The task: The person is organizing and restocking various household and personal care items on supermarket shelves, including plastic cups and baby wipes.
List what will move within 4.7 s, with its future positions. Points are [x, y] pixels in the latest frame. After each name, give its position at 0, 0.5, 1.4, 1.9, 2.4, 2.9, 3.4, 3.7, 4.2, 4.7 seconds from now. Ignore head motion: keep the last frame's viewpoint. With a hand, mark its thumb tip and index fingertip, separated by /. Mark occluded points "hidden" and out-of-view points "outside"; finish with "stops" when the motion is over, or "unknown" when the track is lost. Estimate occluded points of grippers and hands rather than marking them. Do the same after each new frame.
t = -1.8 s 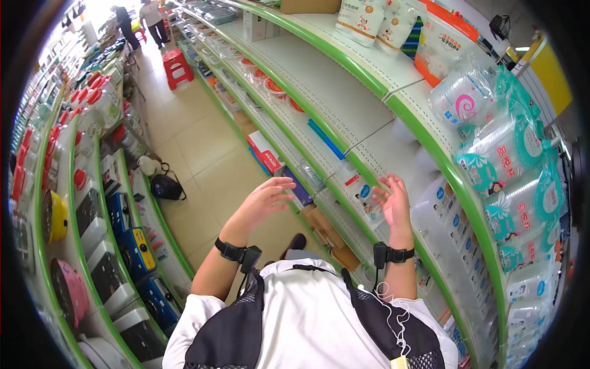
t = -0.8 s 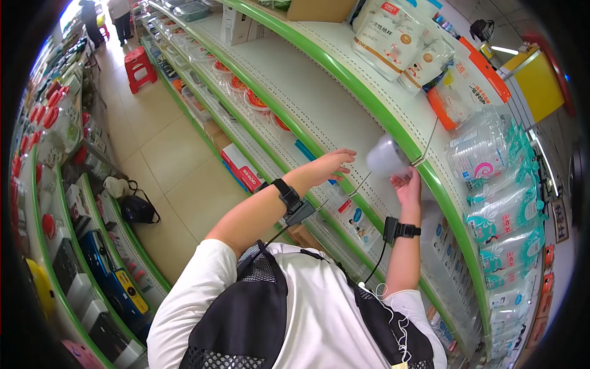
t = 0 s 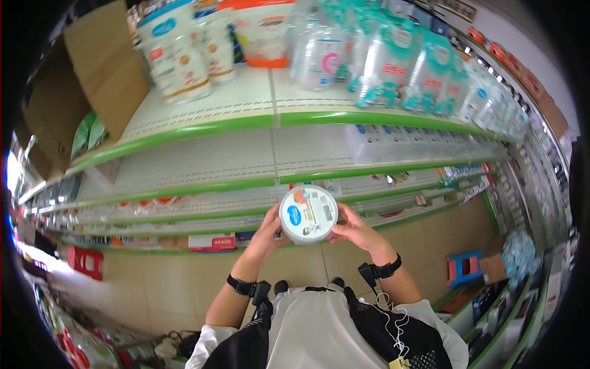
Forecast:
round clear plastic tub with white label: [308, 214] [435, 245] [505, 230] [516, 224] [517, 202] [518, 176] [521, 164] [520, 154] [516, 142] [513, 142]
left hand: [279, 216]/[282, 203] [423, 245]/[418, 229] [502, 219]/[499, 218] [515, 215]/[511, 215] [515, 197]/[511, 194] [516, 170]/[513, 169] [519, 160]/[517, 158] [519, 151]/[516, 150] [515, 139]/[513, 138] [512, 139]/[510, 137]
right hand: [333, 225]/[330, 203] [451, 257]/[447, 240] [510, 241]/[508, 238] [520, 233]/[519, 231] [521, 209]/[519, 206] [523, 183]/[521, 180] [525, 170]/[523, 167] [524, 159]/[522, 157] [519, 146]/[516, 143] [517, 143]/[514, 140]

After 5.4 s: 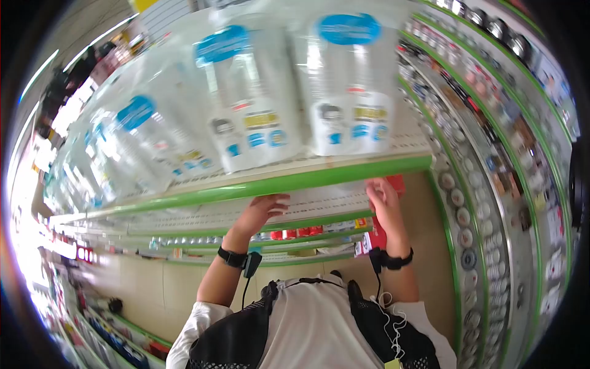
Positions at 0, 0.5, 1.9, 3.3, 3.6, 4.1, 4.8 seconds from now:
left hand: [274, 194]/[283, 190] [152, 293]/[158, 284] [98, 325]/[98, 321] [69, 285]/[69, 283] [63, 268]/[64, 266] [66, 236]/[67, 235] [71, 214]/[72, 211]
right hand: [367, 187]/[367, 185] [210, 272]/[207, 264] [91, 291]/[92, 291] [67, 266]/[68, 266] [65, 255]/[65, 254] [66, 231]/[68, 230] [73, 213]/[77, 211]

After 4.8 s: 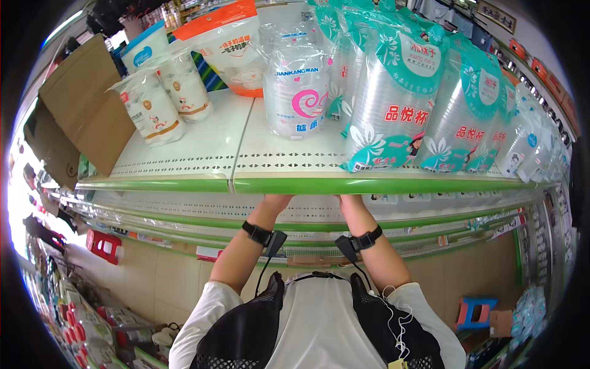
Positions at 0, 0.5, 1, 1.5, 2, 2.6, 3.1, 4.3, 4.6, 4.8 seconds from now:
round clear plastic tub with white label: hidden hidden hidden [293, 211] [406, 267] [484, 325] [515, 291] [543, 264] [546, 245] [546, 236]
left hand: [290, 175]/[298, 167] [302, 142]/[308, 134] [278, 174]/[281, 161] [268, 225]/[270, 195] [381, 277]/[390, 244] [476, 323]/[482, 304] [510, 285]/[512, 273] [541, 261]/[541, 253] [544, 242]/[543, 234] [544, 233]/[543, 226]
right hand: [333, 173]/[332, 169] [325, 160]/[328, 158] [316, 174]/[322, 172] [307, 233]/[326, 216] [403, 299]/[425, 281] [473, 346]/[488, 335] [509, 307]/[517, 303] [541, 275]/[544, 272] [545, 254]/[547, 253] [546, 245]/[548, 244]

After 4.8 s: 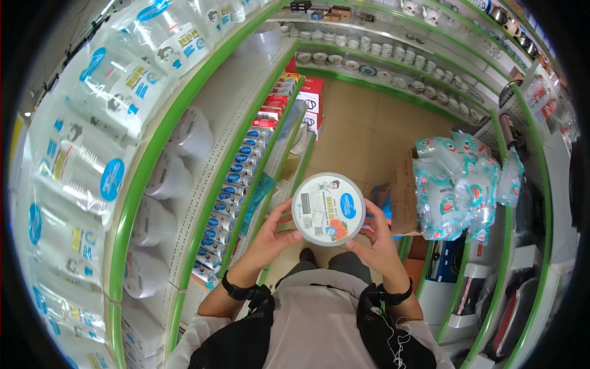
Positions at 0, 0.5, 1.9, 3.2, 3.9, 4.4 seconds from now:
round clear plastic tub with white label: [328, 209] [322, 128] [243, 36] hidden hidden hidden
left hand: [301, 234]/[293, 198] [306, 144]/[295, 127] [232, 43]/[231, 45] [264, 55]/[269, 54] [217, 308]/[216, 293] outside/[225, 366]
right hand: [346, 242]/[364, 200] [341, 147]/[347, 121] [251, 37]/[252, 30] [314, 47]/[306, 40] [234, 274]/[214, 262] [251, 346]/[231, 337]

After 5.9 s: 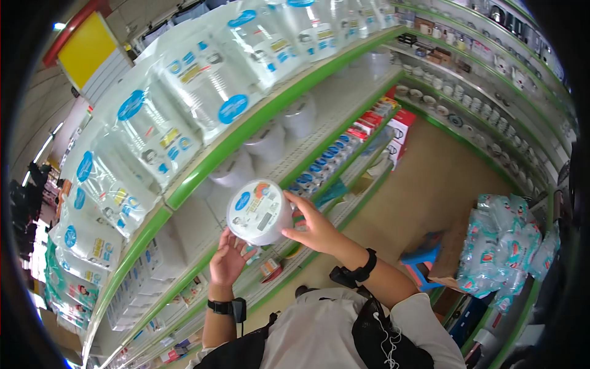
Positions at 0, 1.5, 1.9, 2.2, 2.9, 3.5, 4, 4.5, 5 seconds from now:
round clear plastic tub with white label: [259, 212] [381, 74] [374, 61] [364, 65] [363, 70] stops
left hand: [226, 246]/[231, 222] [376, 68]/[371, 64] [379, 56]/[371, 53] [371, 59]/[361, 56] [363, 65]/[363, 64] [357, 99]/[363, 99] [354, 188]/[362, 184] [264, 247]/[274, 239] [176, 256]/[183, 251]
right hand: [285, 231]/[285, 190] [403, 76]/[407, 62] [396, 62]/[395, 52] [386, 61]/[384, 53] [388, 65]/[385, 61] [408, 87]/[403, 83] [425, 167]/[417, 159] [334, 214]/[327, 205] [204, 244]/[204, 236]

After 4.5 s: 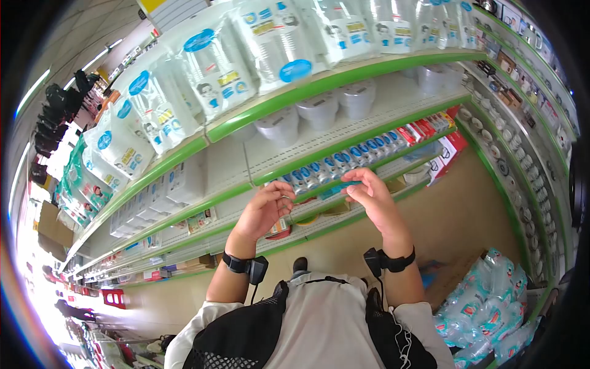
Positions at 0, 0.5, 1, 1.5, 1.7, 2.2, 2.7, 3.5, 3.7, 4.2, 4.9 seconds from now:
round clear plastic tub with white label: hidden hidden hidden hidden hidden [222, 147] [337, 157] [448, 118] [443, 89] [414, 67] hidden
left hand: [278, 191]/[289, 188] [198, 177]/[206, 174] [217, 147]/[225, 142] [218, 129]/[226, 122] [201, 143]/[210, 137] [202, 160]/[206, 145] [299, 175]/[313, 147] [431, 119]/[426, 104] [427, 95]/[423, 81] [403, 73]/[396, 65] [401, 56]/[403, 55]
right hand: [349, 186]/[346, 177] [227, 173]/[229, 167] [236, 156]/[241, 149] [231, 129]/[237, 114] [227, 140]/[231, 126] [230, 163]/[244, 137] [340, 190]/[370, 164] [451, 139]/[468, 125] [448, 108]/[464, 97] [420, 78]/[429, 65] [405, 66]/[401, 59]

